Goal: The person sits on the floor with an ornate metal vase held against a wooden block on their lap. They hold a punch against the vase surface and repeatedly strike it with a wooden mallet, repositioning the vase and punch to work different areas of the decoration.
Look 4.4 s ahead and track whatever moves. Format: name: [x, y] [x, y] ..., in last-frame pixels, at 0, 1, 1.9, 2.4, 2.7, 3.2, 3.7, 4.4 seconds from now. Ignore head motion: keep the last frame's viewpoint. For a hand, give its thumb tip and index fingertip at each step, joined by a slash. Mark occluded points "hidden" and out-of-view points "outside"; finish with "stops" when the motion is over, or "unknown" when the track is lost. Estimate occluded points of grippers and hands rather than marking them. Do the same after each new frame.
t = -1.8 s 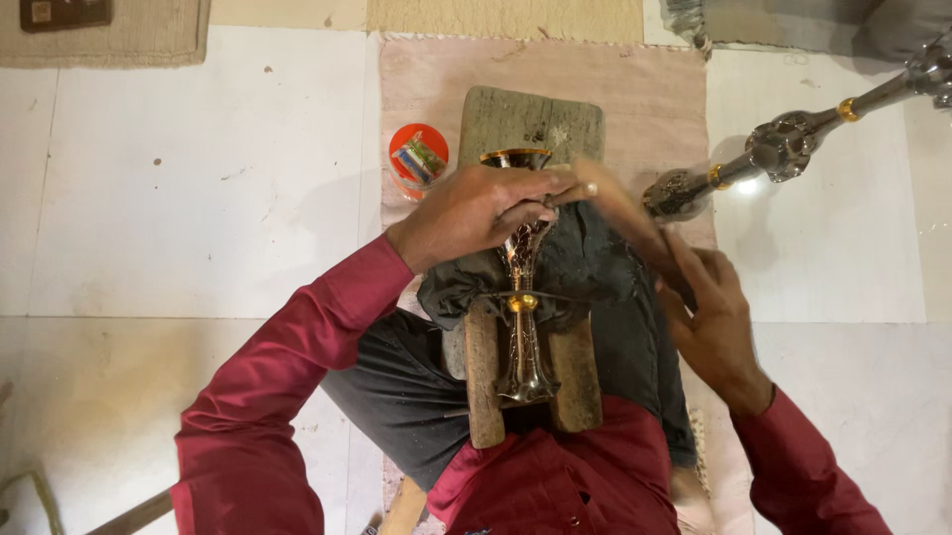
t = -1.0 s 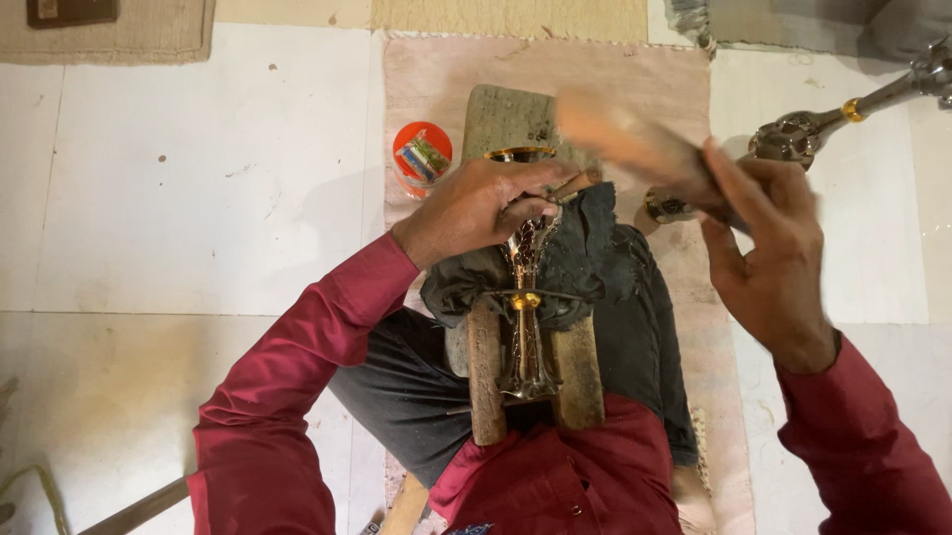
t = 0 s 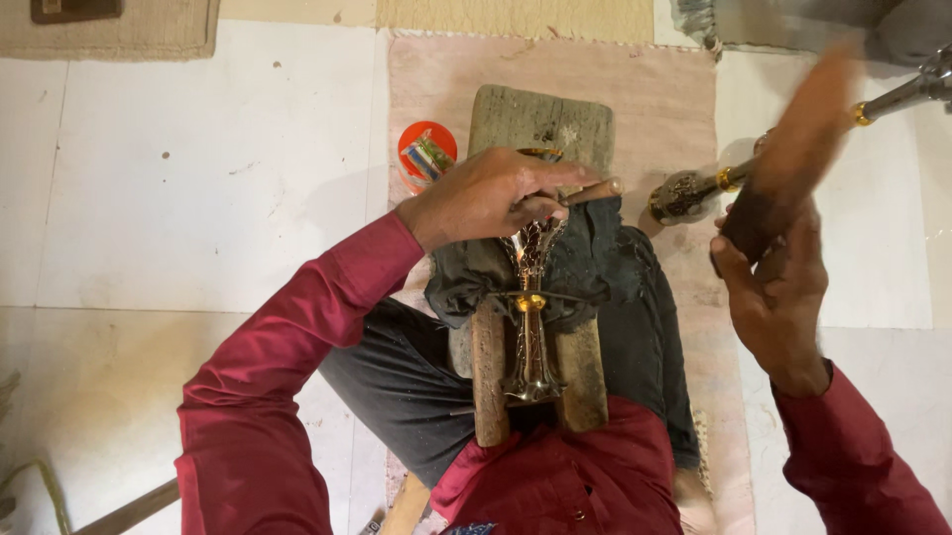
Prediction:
flat wooden mallet: [788, 156] [712, 213] [644, 223] [651, 236] [807, 166] [843, 197] [833, 205] [848, 251]
small engraving punch: [586, 195] [595, 198] [537, 152] [591, 199] [591, 199] [597, 200] stops
left hand: [566, 219]/[597, 174] [567, 219]/[609, 179] [536, 181]/[544, 165] [564, 220]/[596, 189] [564, 217]/[601, 179] [549, 214]/[596, 183] [556, 221]/[602, 189] [559, 219]/[602, 195]
right hand: [724, 237]/[779, 167] [735, 262]/[726, 234] [665, 284]/[679, 222] [680, 278]/[675, 220] [726, 252]/[782, 186] [754, 260]/[816, 212] [743, 263]/[787, 221] [763, 264]/[839, 239]

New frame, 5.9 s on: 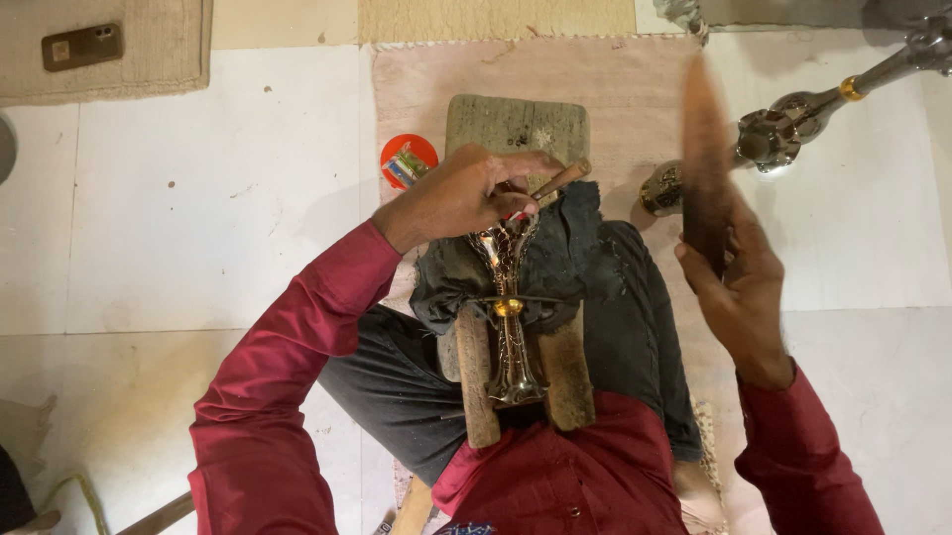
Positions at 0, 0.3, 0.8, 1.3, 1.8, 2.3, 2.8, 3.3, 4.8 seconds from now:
flat wooden mallet: [705, 166] [694, 206] [624, 217] [607, 178] [569, 167] [586, 203] [600, 157] [608, 146] [576, 243]
small engraving punch: [556, 183] [561, 190] [515, 157] [490, 192] [483, 206] [505, 190] [512, 187] [517, 177] [539, 176]
left hand: [530, 208]/[565, 165] [530, 215]/[560, 179] [516, 185]/[521, 134] [497, 207]/[485, 172] [502, 208]/[488, 197] [507, 213]/[506, 168] [504, 207]/[507, 170] [510, 209]/[511, 161] [528, 205]/[547, 157]
right hand: [682, 248]/[717, 182] [693, 250]/[691, 207] [666, 278]/[659, 215] [685, 199]/[639, 167] [672, 175]/[605, 141] [662, 239]/[625, 199] [690, 183]/[649, 145] [711, 191]/[664, 136] [605, 301]/[607, 243]

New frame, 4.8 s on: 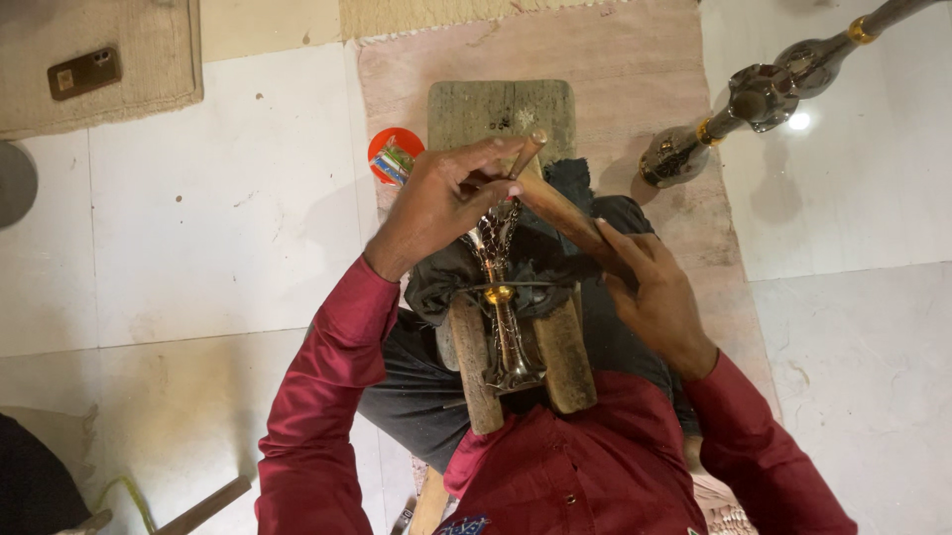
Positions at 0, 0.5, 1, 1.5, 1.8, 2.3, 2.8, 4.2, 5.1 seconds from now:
flat wooden mallet: [573, 223] [599, 210] [570, 219] [632, 144] [640, 105] [651, 95] [676, 90] [679, 88] [684, 86]
small engraving punch: [524, 158] [525, 160] [515, 157] [512, 168] [510, 170] [509, 165] [504, 179] [514, 158] [519, 152]
left hand: [516, 189]/[530, 137] [508, 194]/[526, 138] [507, 194]/[517, 138] [498, 195]/[517, 147] [504, 199]/[511, 151] [505, 194]/[506, 148] [506, 204]/[511, 163] [502, 185]/[512, 140] [512, 184]/[519, 130]
right hand: [607, 279]/[603, 220] [615, 272]/[627, 213] [614, 277]/[606, 222] [658, 210]/[682, 143] [671, 173]/[689, 101] [668, 178]/[689, 91] [668, 180]/[704, 99] [671, 159]/[690, 81] [675, 158]/[694, 114]

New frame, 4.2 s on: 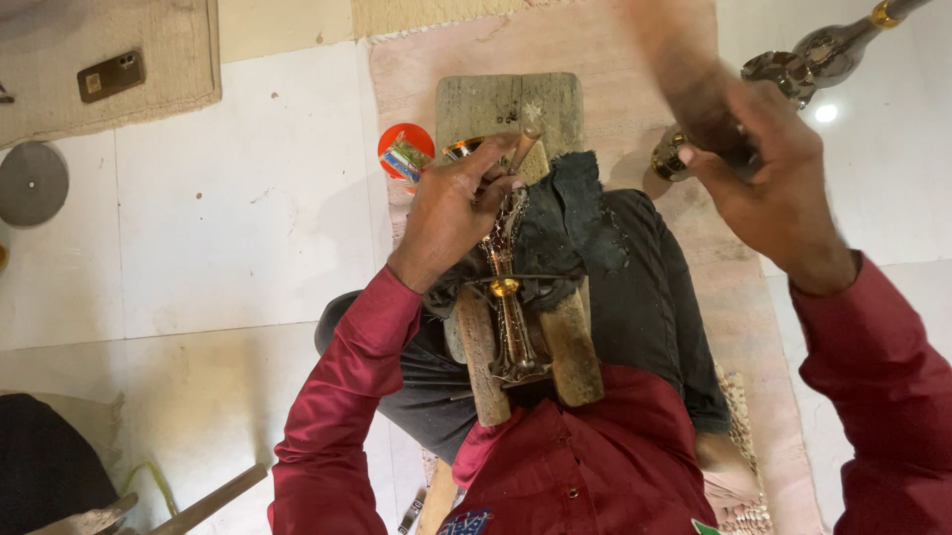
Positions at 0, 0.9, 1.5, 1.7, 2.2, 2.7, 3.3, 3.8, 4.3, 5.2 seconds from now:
flat wooden mallet: [687, 77] [693, 75] [692, 77] [680, 89] [716, 84] [655, 124] [660, 106] [591, 187] [600, 187] [610, 153]
small engraving punch: [521, 152] [525, 146] [530, 147] [531, 148] [532, 149] [535, 150] [535, 151] [454, 156] [483, 178] [511, 177]
left hand: [509, 179]/[518, 133] [519, 178]/[525, 123] [507, 179]/[527, 122] [516, 180]/[526, 125] [516, 178]/[533, 120] [519, 182]/[536, 127] [519, 183]/[533, 125] [470, 180]/[459, 151] [501, 197]/[491, 176] [507, 199]/[509, 166]
right hand: [680, 150]/[699, 70] [685, 150]/[704, 103] [679, 154]/[694, 94] [692, 158]/[711, 81] [688, 156]/[715, 80] [692, 162]/[671, 112] [694, 163]/[708, 89] [651, 239]/[631, 182] [644, 245]/[639, 184] [683, 202]/[661, 142]

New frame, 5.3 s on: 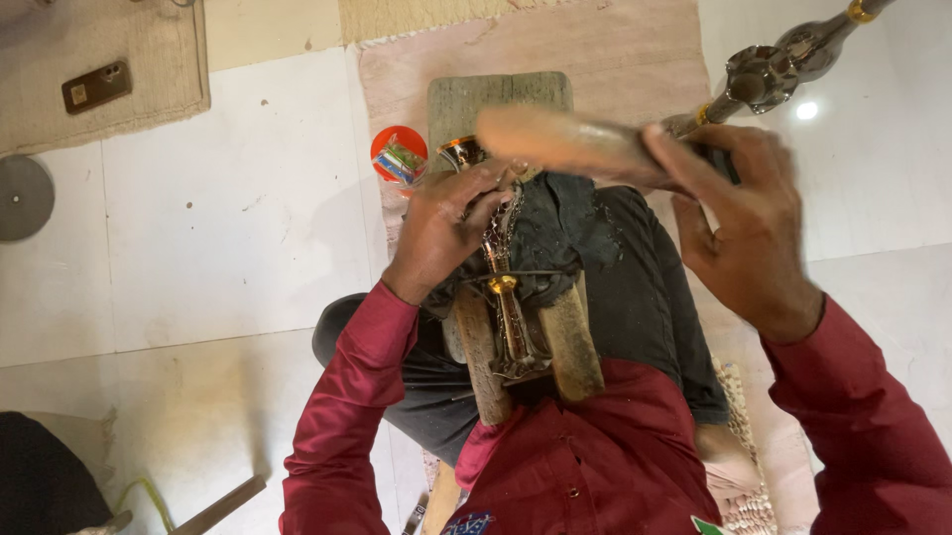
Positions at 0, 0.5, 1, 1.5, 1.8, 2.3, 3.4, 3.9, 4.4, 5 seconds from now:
flat wooden mallet: [595, 147] [607, 164] [626, 156] [606, 175] [580, 204] [603, 205] [622, 203] [650, 209] [625, 202] [609, 192]
small engraving punch: [507, 175] [512, 174] [516, 200] [506, 204] [516, 215] [496, 215] [513, 210] [528, 208] [523, 206] [504, 190]
left hand: [504, 200]/[512, 162] [507, 199]/[511, 154] [499, 212]/[516, 182] [496, 211]/[510, 180] [496, 220]/[515, 193] [500, 219]/[513, 205] [500, 223]/[524, 186] [504, 219]/[526, 188] [497, 222]/[531, 190] [500, 202]/[506, 169]
right hand: [682, 195]/[664, 147] [682, 218]/[654, 158] [665, 221]/[680, 159] [676, 241]/[659, 175] [657, 250]/[622, 201] [696, 224]/[658, 191] [686, 237]/[683, 197] [686, 243]/[697, 194] [698, 238]/[683, 200] [669, 252]/[656, 196]

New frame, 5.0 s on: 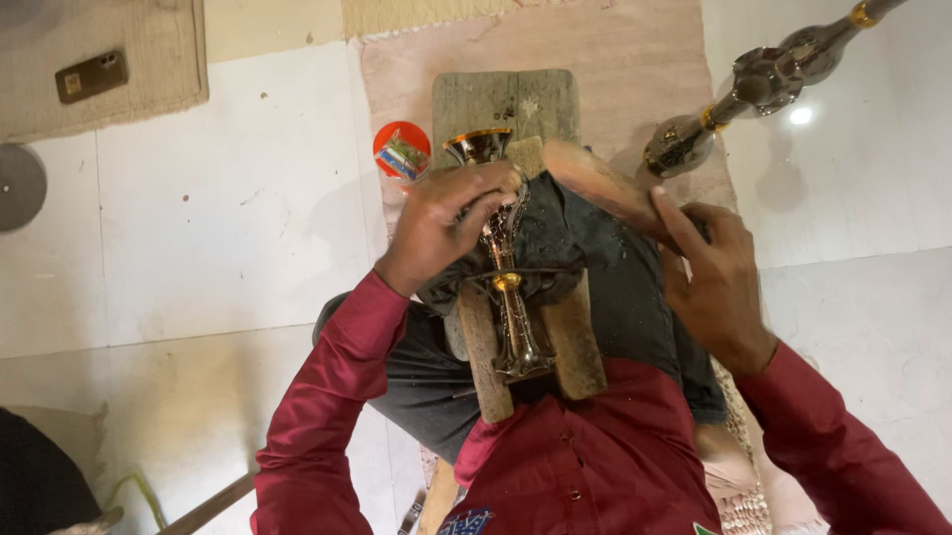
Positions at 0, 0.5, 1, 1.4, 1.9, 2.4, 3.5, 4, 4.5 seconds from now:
flat wooden mallet: [613, 190] [595, 177] [633, 171] [665, 165] [635, 177] [678, 174] [596, 187] [629, 98] [630, 98]
small engraving punch: [509, 186] [529, 187] [533, 183] [537, 180] [533, 183] [543, 180] [508, 161] stops
left hand: [504, 198]/[512, 165] [512, 204]/[525, 175] [517, 202]/[537, 161] [521, 202]/[533, 166] [524, 203]/[538, 166] [524, 206]/[547, 163] [504, 188]/[511, 141] [502, 186]/[505, 135] [508, 192]/[511, 143]
right hand: [672, 251]/[661, 194] [677, 211]/[644, 169] [697, 212]/[684, 160] [690, 218]/[708, 161] [703, 209]/[685, 166] [686, 218]/[717, 161] [656, 237]/[637, 179] [695, 162]/[686, 90] [689, 157]/[683, 78]

